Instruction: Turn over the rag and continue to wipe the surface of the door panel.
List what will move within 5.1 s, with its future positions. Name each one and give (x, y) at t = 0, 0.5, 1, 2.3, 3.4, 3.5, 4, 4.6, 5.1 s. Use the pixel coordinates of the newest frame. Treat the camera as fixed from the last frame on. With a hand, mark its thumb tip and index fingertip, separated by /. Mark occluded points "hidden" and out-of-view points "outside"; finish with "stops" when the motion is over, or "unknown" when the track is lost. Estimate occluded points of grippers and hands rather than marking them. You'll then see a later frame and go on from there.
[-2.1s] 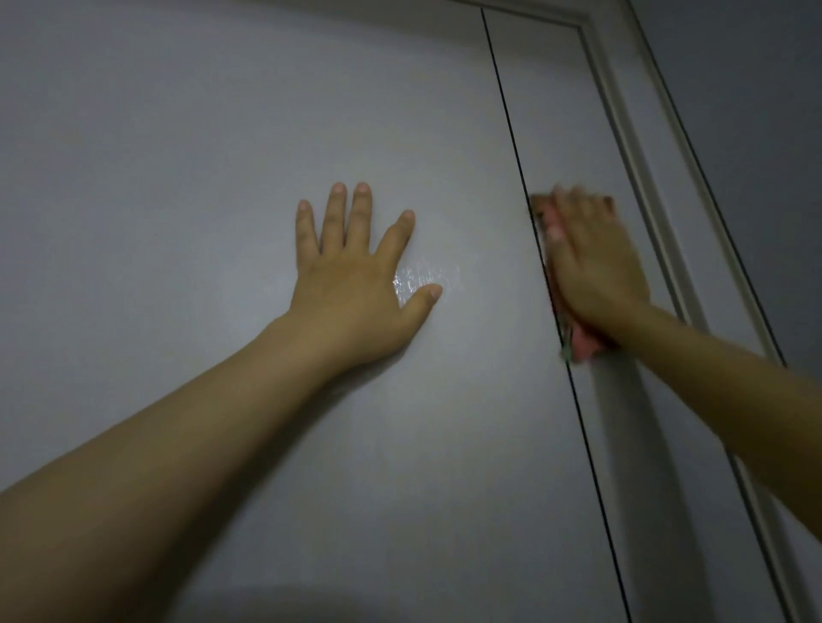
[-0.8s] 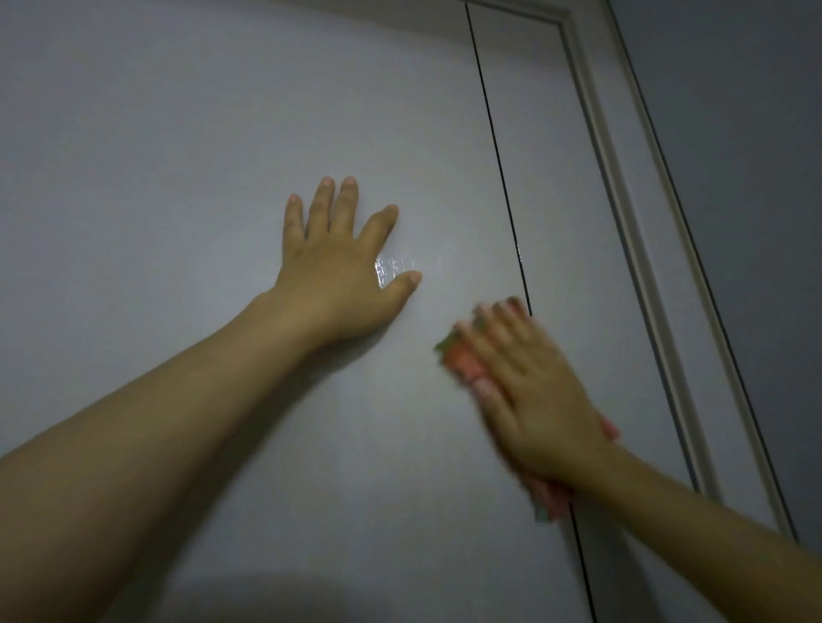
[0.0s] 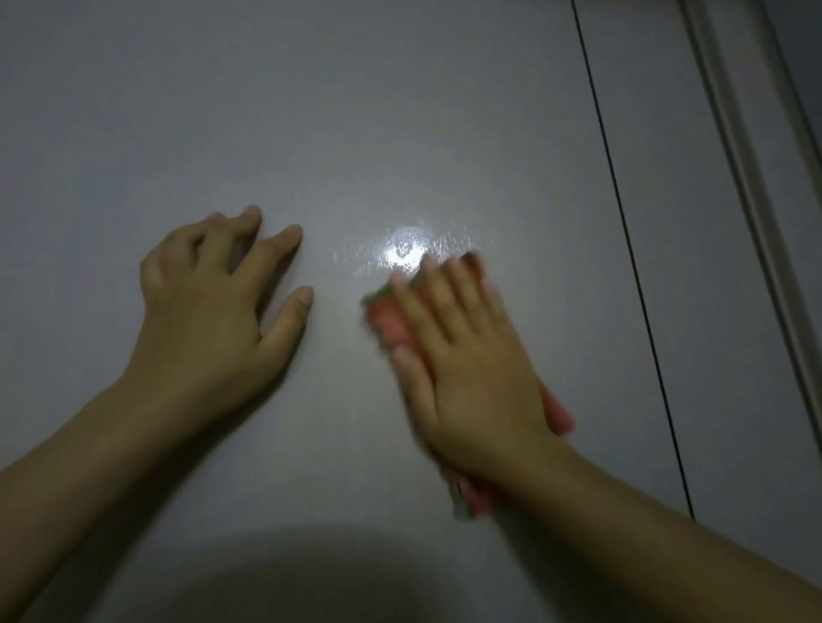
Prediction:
pink and green rag: (465, 379) (395, 389) (291, 394) outside outside outside (113, 460) (284, 364) (354, 329)
left hand: (307, 289)/(290, 231) (274, 280)/(281, 217) outside/(10, 296) outside outside outside outside outside outside
right hand: (405, 342)/(403, 272) (321, 377)/(304, 300) (216, 376)/(204, 298) outside outside outside (39, 458)/(31, 371) (214, 314)/(248, 244) (291, 280)/(335, 218)

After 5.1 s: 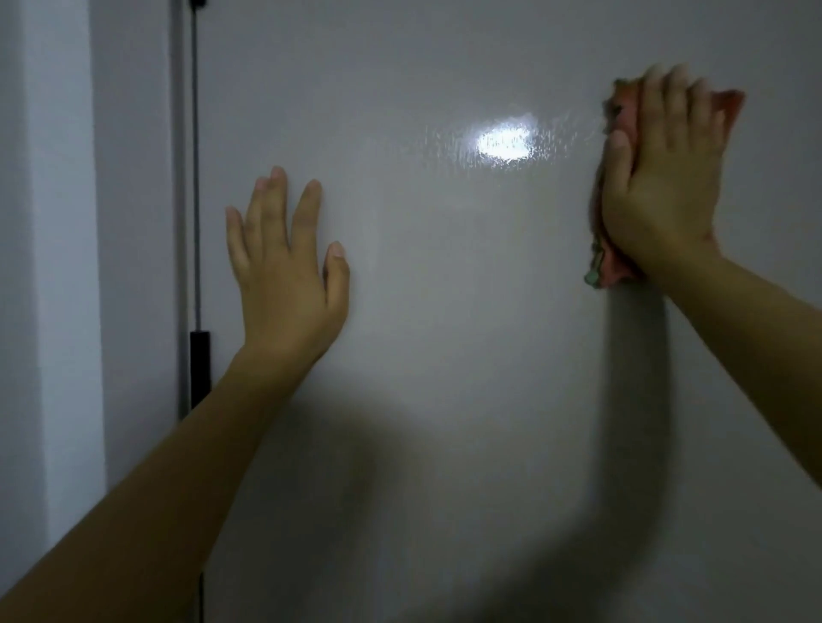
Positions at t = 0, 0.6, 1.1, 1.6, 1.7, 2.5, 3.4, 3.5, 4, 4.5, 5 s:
pink and green rag: (660, 181) (725, 258) outside outside outside outside outside outside outside outside outside
left hand: (329, 237)/(304, 181) (569, 300)/(536, 242) (611, 320)/(556, 255) (724, 332)/(690, 266) (744, 334)/(710, 268) (805, 338)/(744, 267) (810, 338)/(746, 268) (812, 337)/(747, 267) (807, 336)/(746, 267) (733, 355)/(705, 289) (669, 366)/(644, 302)
right hand: (622, 130)/(665, 71) (683, 216)/(722, 157) (814, 235)/outside outside outside outside outside outside outside outside outside

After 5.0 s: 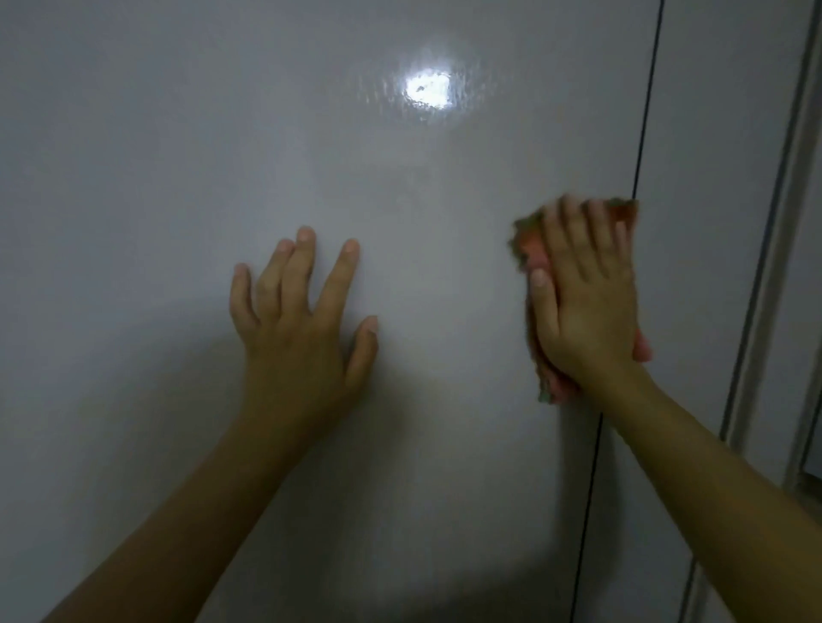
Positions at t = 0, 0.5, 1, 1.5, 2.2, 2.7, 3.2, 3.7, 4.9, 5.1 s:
pink and green rag: (581, 295) (485, 306) (383, 339) (247, 368) (57, 315) outside outside (90, 435) (160, 507) (268, 420)
left hand: (365, 310)/(339, 240) (281, 314)/(264, 245) (195, 320)/(186, 255) (61, 329)/(56, 264) outside outside outside outside outside outside
right hand: (538, 262)/(554, 204) (440, 282)/(449, 216) (337, 317)/(335, 254) (201, 363)/(180, 303) outside/(5, 207) outside outside (60, 396)/(100, 335) (125, 499)/(111, 441) (240, 384)/(262, 326)

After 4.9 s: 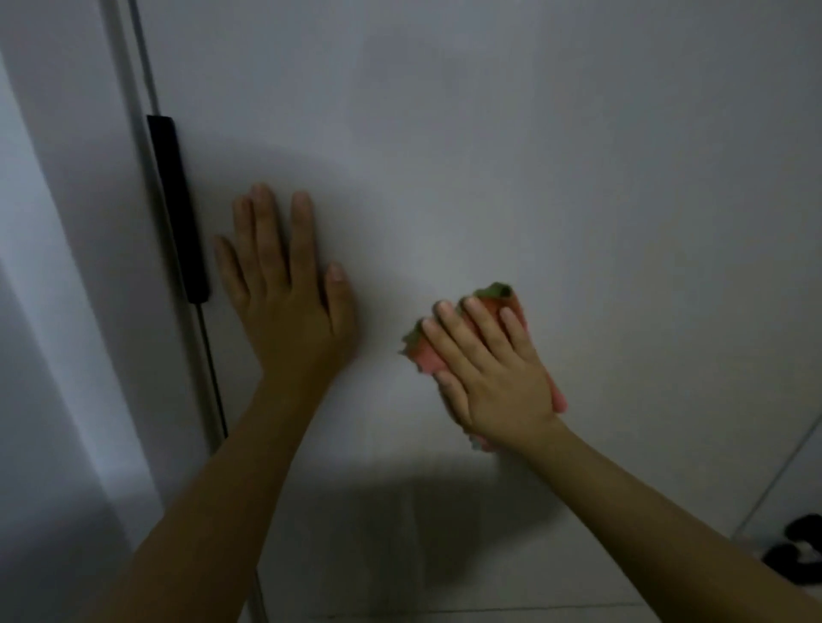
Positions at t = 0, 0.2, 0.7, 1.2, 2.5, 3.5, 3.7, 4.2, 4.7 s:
pink and green rag: (485, 366) (602, 294) (615, 331) (727, 337) (790, 374) outside (795, 441) (758, 436) (695, 428)
left hand: (325, 254)/(294, 197) (326, 254)/(292, 195) (392, 291)/(352, 226) (557, 310)/(517, 253) (726, 338)/(658, 287) (749, 361)/(698, 307) (744, 370)/(706, 312) (648, 401)/(619, 348) (566, 452)/(552, 401)
right hand: (440, 359)/(430, 307) (563, 259)/(601, 199) (569, 307)/(591, 251) (670, 323)/(699, 267) (774, 346)/(791, 323) (815, 402)/(797, 407) (792, 409)/(799, 398) (743, 403)/(785, 370) (685, 401)/(735, 359)

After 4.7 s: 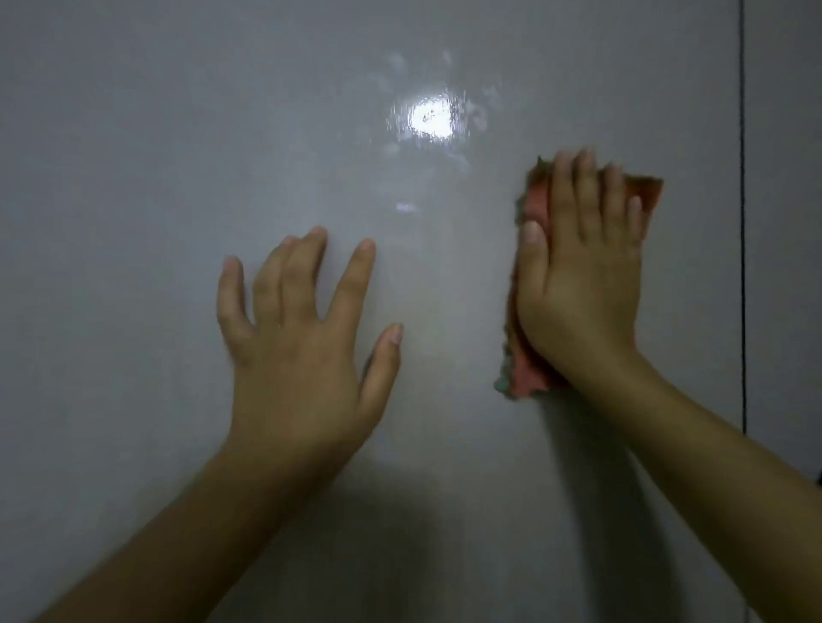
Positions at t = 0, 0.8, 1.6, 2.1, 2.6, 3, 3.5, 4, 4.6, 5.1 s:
pink and green rag: (577, 276) (397, 409) (91, 297) (49, 369) (309, 415) (463, 351) (533, 398) (661, 438) (693, 588) (692, 408)
left hand: (384, 320)/(349, 243) (228, 414)/(205, 294) outside outside outside (151, 554)/(116, 453) (235, 558)/(189, 446) (448, 550)/(420, 453) (588, 562)/(544, 446) (610, 557)/(538, 436)
right hand: (535, 221)/(574, 153) (316, 383)/(315, 296) outside outside (211, 398)/(225, 311) (393, 321)/(413, 237) (470, 372)/(479, 291) (622, 395)/(647, 324) (639, 537)/(650, 462) (674, 364)/(720, 308)

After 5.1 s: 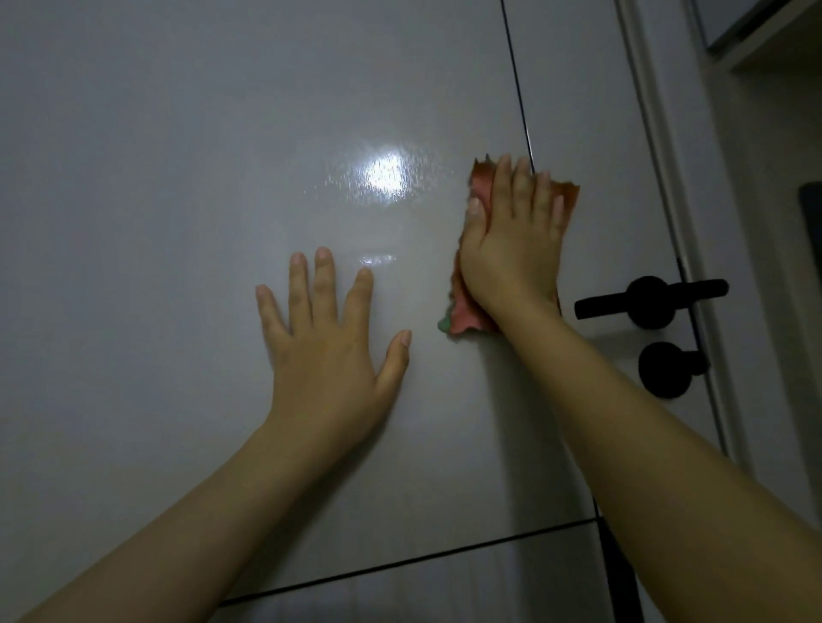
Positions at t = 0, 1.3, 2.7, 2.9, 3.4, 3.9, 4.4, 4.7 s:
pink and green rag: (509, 249) (550, 459) (672, 505) (605, 541) (566, 480) (537, 403) (448, 421) (359, 593)
left hand: (406, 326)/(360, 259) (403, 347)/(381, 286) (471, 421)/(441, 359) (471, 421)/(444, 359) (466, 421)/(448, 358) (319, 431)/(304, 366) (235, 460)/(227, 392) (174, 511)/(158, 432)
right hand: (477, 202)/(508, 157) (492, 431)/(481, 369) (667, 456)/(710, 427) (555, 488)/(572, 424) (513, 438)/(522, 375) (487, 362)/(500, 304) (394, 378)/(410, 314) (291, 621)/(260, 550)

